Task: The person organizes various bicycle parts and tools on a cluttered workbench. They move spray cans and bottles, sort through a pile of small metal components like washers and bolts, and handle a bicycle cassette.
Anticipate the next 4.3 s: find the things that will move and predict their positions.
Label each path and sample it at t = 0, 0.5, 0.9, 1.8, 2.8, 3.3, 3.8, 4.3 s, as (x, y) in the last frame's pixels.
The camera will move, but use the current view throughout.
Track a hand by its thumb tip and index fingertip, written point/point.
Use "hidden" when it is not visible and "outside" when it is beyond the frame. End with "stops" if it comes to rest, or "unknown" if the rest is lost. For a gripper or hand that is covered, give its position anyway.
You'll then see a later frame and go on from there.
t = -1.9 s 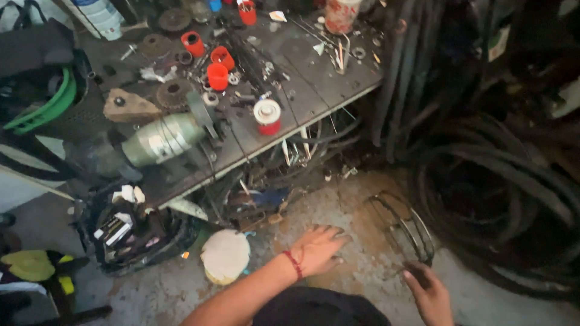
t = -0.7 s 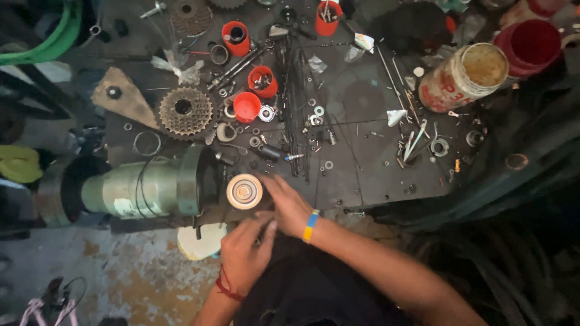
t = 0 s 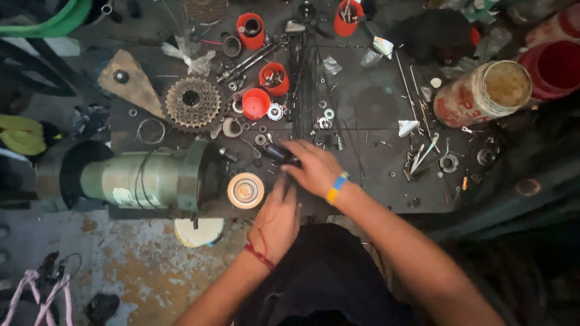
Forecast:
black cylindrical part: (280, 155) (303, 164) (284, 214) hidden hidden hidden hidden hidden
empty red plastic cup: (256, 103) (256, 103) (256, 103) (256, 103) (256, 103) (260, 75) (347, 59) (348, 59)
red cup of small metal parts: (274, 79) (274, 79) (274, 79) (274, 79) (274, 79) (286, 73) (378, 62) (373, 72)
left hand: (298, 204)/(295, 185) (302, 216)/(298, 201) (284, 236)/(273, 223) (88, 214)/(94, 210) (256, 107)/(255, 105) (255, 99)/(255, 93) (341, 76)/(338, 72) (256, 44)/(257, 18)
right hand: (283, 167)/(282, 144) (314, 170)/(296, 154) (294, 220)/(281, 196) (209, 299)/(206, 277) (314, 145)/(312, 137) (291, 86)/(292, 80) (375, 78)/(379, 72) (344, 25)/outside

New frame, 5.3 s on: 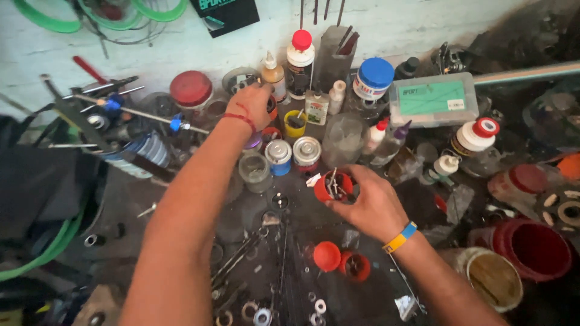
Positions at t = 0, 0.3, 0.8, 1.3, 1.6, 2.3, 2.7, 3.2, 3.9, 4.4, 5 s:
empty red plastic cup: (326, 256) (326, 256) (326, 256) (326, 256) (329, 261) (247, 107) (240, 117) (272, 104) (284, 99) hidden hidden
red cup of small metal parts: (354, 266) (354, 266) (354, 266) (354, 266) (354, 266) (294, 148) hidden hidden hidden hidden hidden
red cup with dark round parts: (270, 107) (275, 117) hidden hidden hidden hidden hidden hidden hidden hidden hidden
red cup of long bolts: (333, 187) (302, 128) (286, 104) (268, 114) (262, 118) (262, 118) (262, 118) (262, 118) (262, 118) hidden hidden
left hand: (265, 115)/(270, 94) (271, 123)/(270, 109) (268, 125)/(270, 121) (252, 123)/(253, 123) (318, 269)/(335, 242) (236, 120)/(250, 86) (231, 130)/(243, 95) (260, 117)/(273, 85) (269, 231)/(253, 236) (250, 262)/(248, 259) (248, 259)/(256, 251)
right hand: (330, 203)/(340, 174) (293, 143)/(307, 117) (284, 116)/(291, 95) (267, 121)/(270, 104) (325, 197)/(326, 188) (292, 155)/(299, 140) (283, 99)/(281, 87) (300, 134)/(302, 132) (329, 290)/(332, 277) (314, 285)/(323, 272) outside

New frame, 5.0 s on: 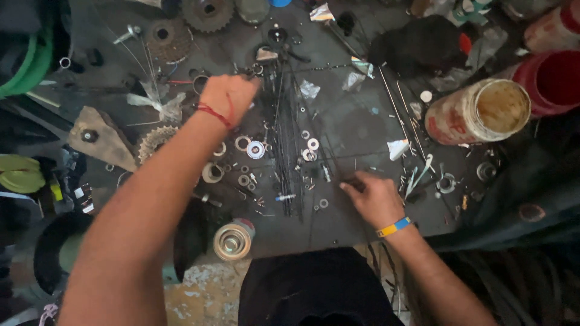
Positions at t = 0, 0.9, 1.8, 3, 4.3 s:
left hand: (243, 94)/(252, 90) (313, 187)/(314, 171) (320, 229)/(316, 221) (284, 209)/(271, 193) (288, 209)/(278, 198)
right hand: (348, 184)/(352, 180) (349, 186)/(352, 179) (323, 184)/(320, 173) (314, 168)/(310, 160) (313, 167)/(304, 163)

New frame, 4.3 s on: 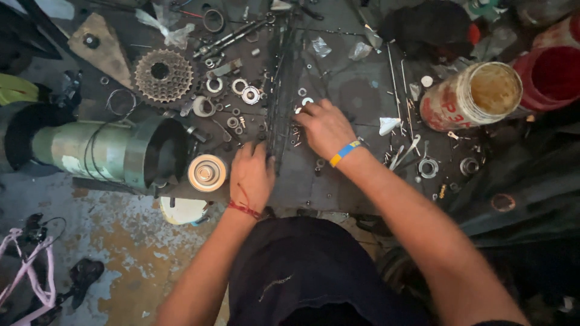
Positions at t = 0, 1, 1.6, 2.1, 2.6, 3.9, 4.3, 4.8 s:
bundle of black spokes: (281, 100) (279, 93) (278, 96) (288, 121) (347, 173) (357, 178) (348, 173) (337, 170)
left hand: (272, 159)/(265, 145) (285, 160)/(276, 156) (279, 166)/(273, 167) (296, 166)/(284, 171) (310, 170)/(291, 169) (295, 164)/(290, 160) (274, 161)/(261, 157) (272, 156)/(260, 149)
right hand: (305, 125)/(298, 120) (350, 116)/(346, 114) (309, 140)/(312, 130) (295, 145)/(288, 152) (337, 175)/(329, 183) (356, 161)/(346, 162) (347, 172)/(338, 174) (334, 176)/(326, 178)

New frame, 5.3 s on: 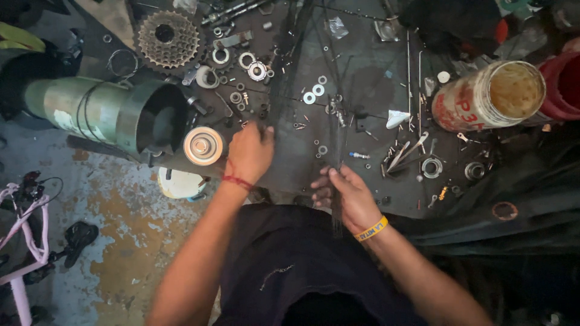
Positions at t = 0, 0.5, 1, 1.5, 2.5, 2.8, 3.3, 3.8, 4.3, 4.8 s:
bundle of black spokes: (337, 165) (317, 153) (327, 149) (357, 128) (349, 156) (342, 151) (338, 138) (347, 131) stops
left hand: (268, 128)/(262, 133) (300, 203)/(306, 205) (307, 220)/(315, 219) (300, 144)/(293, 149) (286, 99)/(280, 90) (284, 109)/(275, 102) (315, 170)/(303, 158) (321, 166)/(313, 155) (317, 159)/(307, 148) (322, 157)/(313, 146)
right hand: (331, 171)/(323, 171) (306, 151)/(310, 149) (329, 154)/(313, 146) (358, 129)/(351, 125) (348, 156)/(338, 152) (338, 152)/(329, 149) (327, 134)/(324, 129) (337, 133)/(339, 127) (338, 125)/(339, 120) (341, 126)/(339, 123)

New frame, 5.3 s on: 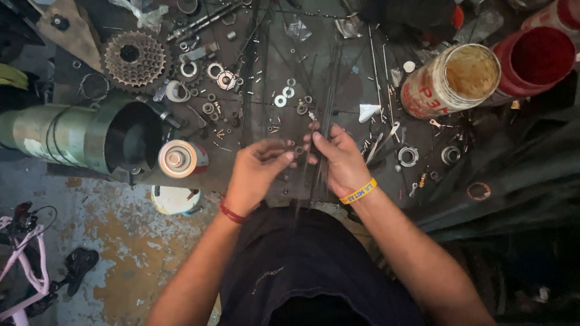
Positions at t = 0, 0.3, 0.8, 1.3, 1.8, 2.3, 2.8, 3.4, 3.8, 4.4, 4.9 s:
bundle of black spokes: (324, 134) (339, 136) (352, 161) (319, 171) (297, 192) (299, 174) (274, 191) (224, 198) (208, 206) (258, 205) (310, 176)
left hand: (298, 157)/(291, 146) (284, 156)/(273, 147) (282, 164)/(273, 156) (287, 227)/(288, 215) (258, 218)/(276, 224) (256, 221)/(273, 230) (240, 178)/(258, 187) (236, 198)/(230, 180) (239, 192)/(240, 193) (251, 207)/(264, 187) (276, 226)/(276, 217)
right hand: (313, 134)/(312, 127) (331, 133)/(326, 126) (351, 155)/(344, 147) (305, 174)/(309, 158) (287, 182)/(297, 165) (286, 169)/(297, 149) (230, 184)/(231, 200) (207, 181)/(221, 187) (192, 198)/(202, 197) (232, 208)/(251, 178) (292, 178)/(280, 192)

